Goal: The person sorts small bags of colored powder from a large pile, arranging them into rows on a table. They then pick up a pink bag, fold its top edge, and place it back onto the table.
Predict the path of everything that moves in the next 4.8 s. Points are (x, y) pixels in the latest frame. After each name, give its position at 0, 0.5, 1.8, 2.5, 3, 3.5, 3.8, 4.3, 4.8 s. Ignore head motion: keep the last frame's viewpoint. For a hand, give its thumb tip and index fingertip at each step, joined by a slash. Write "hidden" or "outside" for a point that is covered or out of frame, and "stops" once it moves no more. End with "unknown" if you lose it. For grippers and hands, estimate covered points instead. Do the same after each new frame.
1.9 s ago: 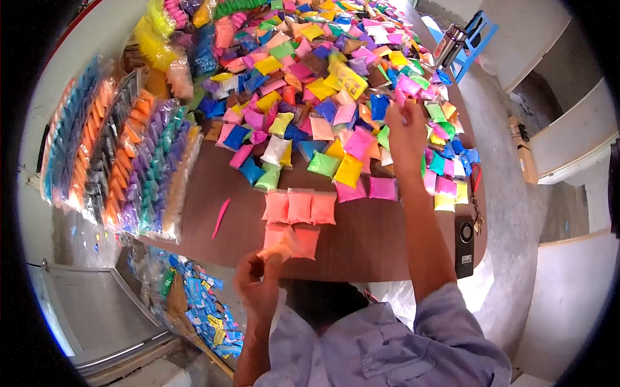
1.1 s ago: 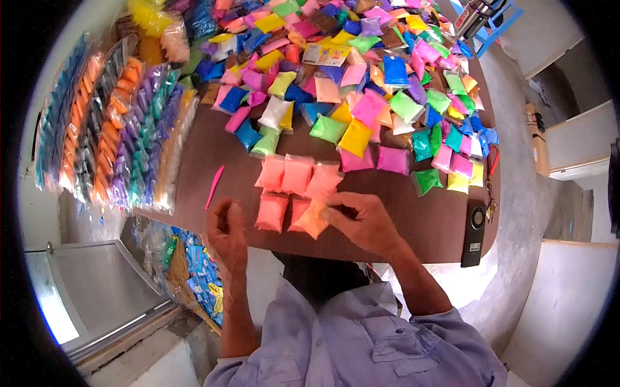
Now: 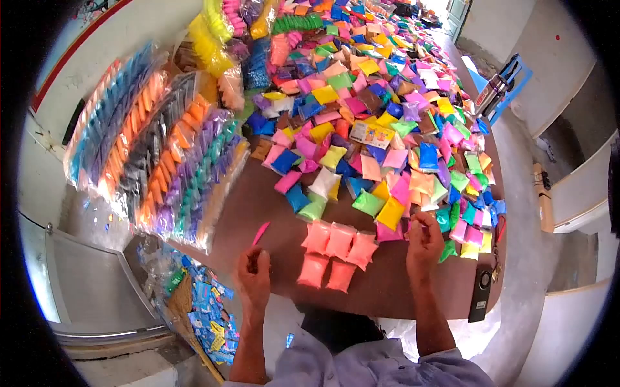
salmon-pink powder bag: hidden hidden (422, 103) (358, 137) (305, 240) (365, 325) (347, 338) (350, 349) (346, 351)
left hand: (263, 253)/(260, 249) (284, 134)/(276, 129) (417, 109)/(418, 94) (359, 143)/(353, 130) (304, 249)/(305, 234) (350, 336)/(358, 324) (338, 344)/(334, 329) (348, 352)/(345, 349) (344, 345)/(341, 346)
right hand: (416, 222)/(418, 214) (383, 212)/(385, 205) (379, 210)/(379, 205) (383, 206)/(383, 202) (392, 217)/(393, 212) (376, 321)/(366, 314) (360, 339)/(355, 330) (355, 346)/(349, 342) (352, 341)/(346, 342)

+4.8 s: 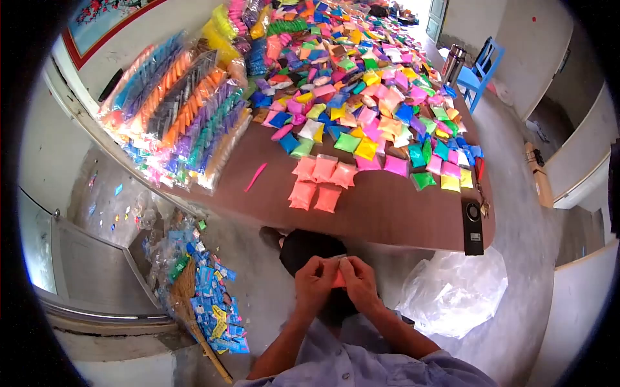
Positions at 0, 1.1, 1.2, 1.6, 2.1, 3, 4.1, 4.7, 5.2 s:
salmon-pink powder bag: (337, 273) (349, 259) (350, 258) (344, 257) (345, 264) (345, 261) (343, 264) (342, 263) (347, 257)
left hand: (334, 261)/(332, 267) (357, 261)/(345, 268) (356, 262)/(345, 268) (347, 259)/(343, 265) (344, 255)/(341, 263) (347, 258)/(341, 266) (338, 253)/(341, 264) (344, 258)/(340, 267) (349, 263)/(342, 271)
right hand: (343, 261)/(337, 266) (361, 249)/(353, 262) (365, 249)/(355, 262) (355, 248)/(349, 261) (355, 253)/(348, 261) (355, 251)/(348, 261) (350, 254)/(342, 257) (355, 254)/(347, 258) (357, 254)/(349, 258)

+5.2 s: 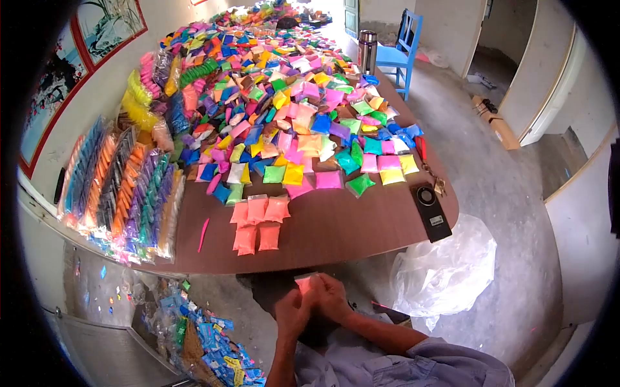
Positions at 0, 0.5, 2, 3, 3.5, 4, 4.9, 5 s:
salmon-pink powder bag: (305, 286) (303, 289) (286, 322) (272, 315) (282, 301) (283, 300) (279, 305) (280, 306)
left hand: (309, 291)/(306, 299) (310, 298)/(302, 301) (278, 318)/(281, 320) (267, 313)/(268, 316) (283, 307)/(281, 316) (287, 306)/(282, 317) (276, 308)/(278, 315) (275, 309)/(278, 316)
right hand: (313, 281)/(308, 286) (306, 296)/(308, 285) (289, 314)/(287, 316) (270, 302)/(271, 308) (288, 288)/(287, 296) (288, 288)/(285, 295) (281, 296)/(279, 299) (282, 296)/(280, 299)

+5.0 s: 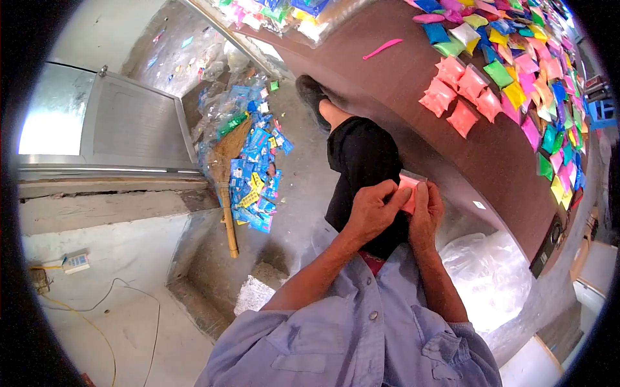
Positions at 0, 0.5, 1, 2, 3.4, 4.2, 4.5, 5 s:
salmon-pink powder bag: (409, 192) (401, 199) (395, 205) (401, 202) (407, 196) (401, 191) (411, 191) (409, 190)
right hand: (422, 185)/(412, 183) (413, 191)/(406, 190) (407, 193)/(403, 194) (412, 191)/(408, 191) (420, 187)/(412, 189) (416, 183)/(408, 185) (424, 184)/(414, 185) (420, 184)/(413, 183)

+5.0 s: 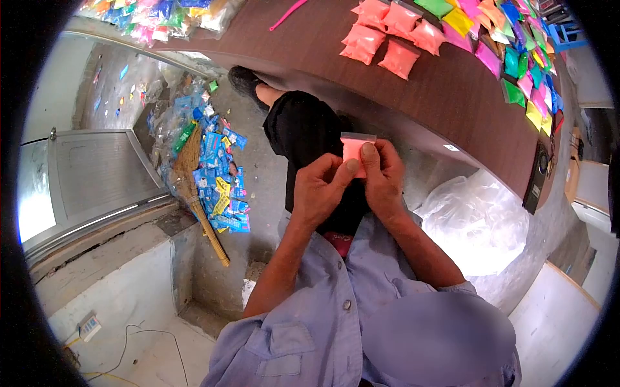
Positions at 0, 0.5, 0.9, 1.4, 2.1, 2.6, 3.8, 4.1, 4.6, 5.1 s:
salmon-pink powder bag: (356, 155) (352, 157) (351, 162) (350, 165) (348, 172) (349, 173) (350, 169) (380, 161) (493, 108) (493, 105)
left hand: (351, 163)/(348, 173) (346, 160)/(344, 172) (345, 158)/(344, 166) (344, 158)/(344, 166) (339, 157)/(342, 164) (342, 156)/(345, 161) (348, 159)/(347, 166) (380, 156)/(368, 167) (495, 115)/(481, 120) (496, 108)/(484, 111)
right hand: (366, 145)/(359, 146) (363, 149)/(357, 147) (359, 154)/(354, 151) (360, 153)/(355, 153) (357, 155)/(353, 155) (357, 155)/(354, 155) (359, 156)/(357, 154) (391, 150)/(379, 148) (504, 112)/(491, 112) (502, 109)/(491, 110)

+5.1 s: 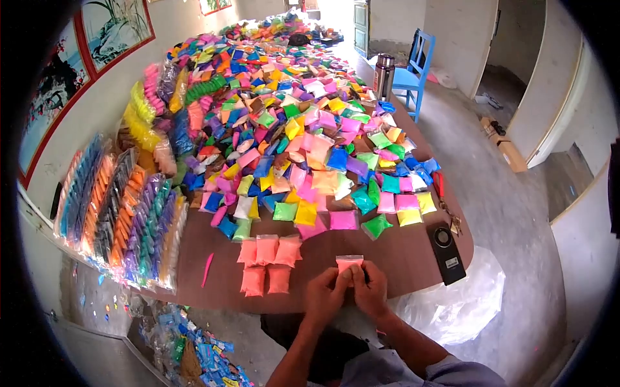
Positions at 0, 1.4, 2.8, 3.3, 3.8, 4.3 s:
salmon-pink powder bag: (349, 268) (343, 279) (350, 272) (347, 271) (346, 267) (337, 276)
left hand: (348, 272)/(347, 275) (337, 270)/(335, 275) (344, 271)/(342, 279) (343, 271)/(341, 280) (341, 271)/(339, 277) (312, 317)/(307, 312)
right hand: (355, 266)/(353, 268) (349, 270)/(348, 271) (355, 267)/(354, 268) (353, 266)/(352, 266) (351, 266)/(350, 263) (341, 271)/(345, 266)

